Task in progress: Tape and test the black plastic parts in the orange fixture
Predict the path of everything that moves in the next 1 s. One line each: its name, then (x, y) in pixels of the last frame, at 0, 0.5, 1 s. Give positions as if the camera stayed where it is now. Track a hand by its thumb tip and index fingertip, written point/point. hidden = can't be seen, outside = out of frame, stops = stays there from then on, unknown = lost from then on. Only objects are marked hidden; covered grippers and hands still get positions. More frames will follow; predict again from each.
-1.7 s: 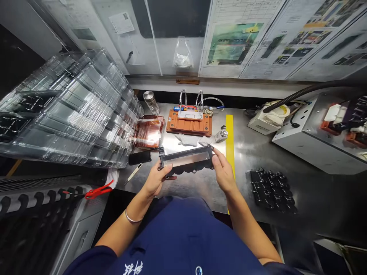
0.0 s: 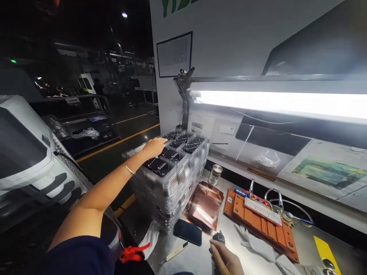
black plastic part: (162, 143) (139, 156) hidden
clear tray of black parts: (171, 153) (161, 152) (150, 149)
left hand: (163, 146)/(167, 143) (176, 200)/(160, 190) (159, 202)/(148, 184)
right hand: (209, 239)/(204, 237) (159, 181)/(153, 174) (159, 148)/(152, 149)

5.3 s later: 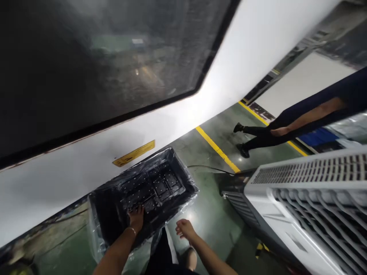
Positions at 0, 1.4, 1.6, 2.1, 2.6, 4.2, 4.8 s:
left hand: (139, 220)/(144, 209) outside outside unknown
right hand: (177, 226)/(176, 225) outside unknown

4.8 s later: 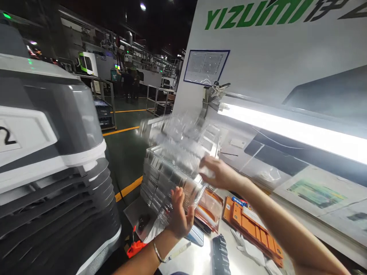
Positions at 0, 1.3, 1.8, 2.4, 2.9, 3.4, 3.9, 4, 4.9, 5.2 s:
empty clear plastic tray: (175, 144) (139, 138) stops
amber tape strip: hidden hidden (210, 219) (246, 242) (251, 248) outside outside (285, 268) outside outside
clear tape backing film: hidden hidden hidden hidden hidden hidden (265, 273) (243, 234) (225, 207) hidden
left hand: (190, 206)/(185, 195) (216, 230)/(213, 228) (210, 218)/(208, 222) (242, 248)/(240, 242) (253, 253)/(250, 257) outside (259, 261)/(259, 266) (230, 224)/(229, 226) (227, 209)/(227, 207) (293, 241)/(295, 243)
right hand: (200, 173)/(200, 171) (216, 226)/(212, 218) (221, 224)/(217, 222) (245, 246)/(240, 238) (256, 254)/(248, 249) outside outside outside outside outside

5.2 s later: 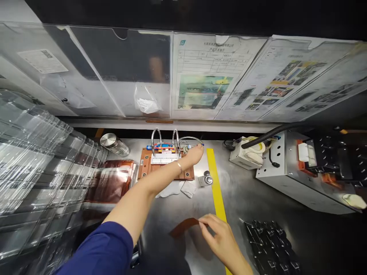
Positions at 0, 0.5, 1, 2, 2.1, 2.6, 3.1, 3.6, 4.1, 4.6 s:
amber tape strip: (184, 226) (177, 206) (166, 167) (165, 160) stops
left hand: (196, 152)/(200, 151) (200, 155)/(204, 154) (155, 168)/(153, 170) (152, 160)/(149, 164) stops
right hand: (202, 223)/(198, 226) (187, 213)/(182, 216) (183, 168)/(184, 169) (180, 162)/(182, 164) stops

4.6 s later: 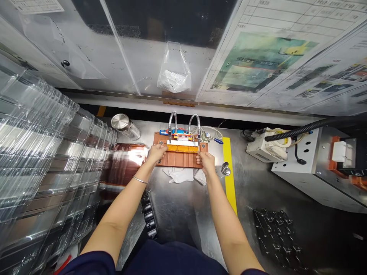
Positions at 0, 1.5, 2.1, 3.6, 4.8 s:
black plastic part: (149, 215) (149, 215) (149, 215) hidden (184, 148)
left hand: (167, 148)/(164, 150) (168, 150)/(166, 153) (167, 148)/(165, 149) (159, 160)/(159, 161) (178, 156)/(180, 151)

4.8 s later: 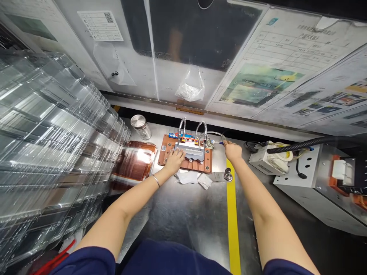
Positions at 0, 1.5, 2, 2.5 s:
left hand: (184, 158)/(186, 154) outside unknown
right hand: (226, 147)/(223, 143) (185, 230)/(183, 219) (161, 218)/(159, 207) (128, 178)/(135, 163)

